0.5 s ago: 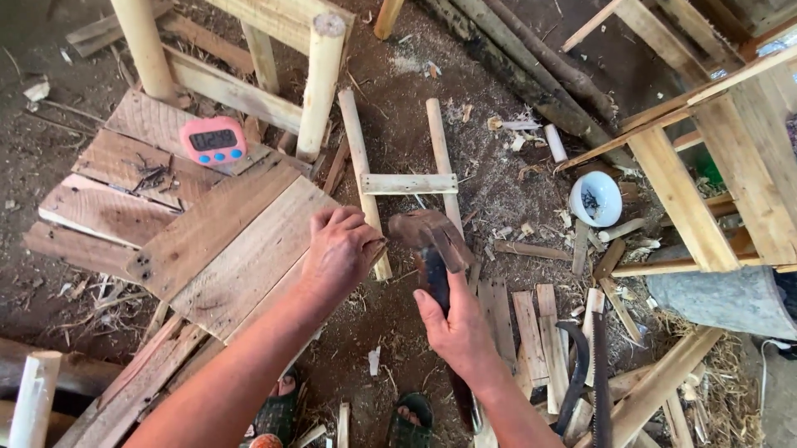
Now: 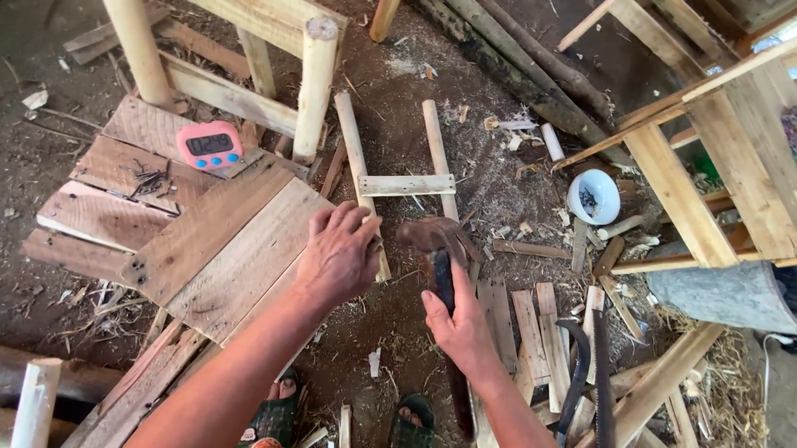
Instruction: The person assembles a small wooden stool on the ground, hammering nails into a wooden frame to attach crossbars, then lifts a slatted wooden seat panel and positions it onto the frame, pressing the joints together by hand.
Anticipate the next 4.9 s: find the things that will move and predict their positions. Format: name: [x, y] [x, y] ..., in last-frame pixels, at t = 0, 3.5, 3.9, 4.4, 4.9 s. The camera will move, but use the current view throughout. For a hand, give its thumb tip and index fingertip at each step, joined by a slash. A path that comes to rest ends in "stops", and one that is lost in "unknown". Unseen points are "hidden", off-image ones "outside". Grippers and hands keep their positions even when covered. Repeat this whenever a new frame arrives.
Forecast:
slatted wooden seat panel: [234, 249] [263, 261] [263, 261] [297, 222] [290, 224]
left hand: [379, 247]/[376, 220] outside [321, 265]/[331, 219] [378, 242]/[384, 211] [384, 229]/[377, 218]
right hand: [425, 295]/[437, 254] [438, 401]/[425, 378] [379, 272]/[373, 248] [380, 234]/[372, 215] [379, 244]/[378, 214]

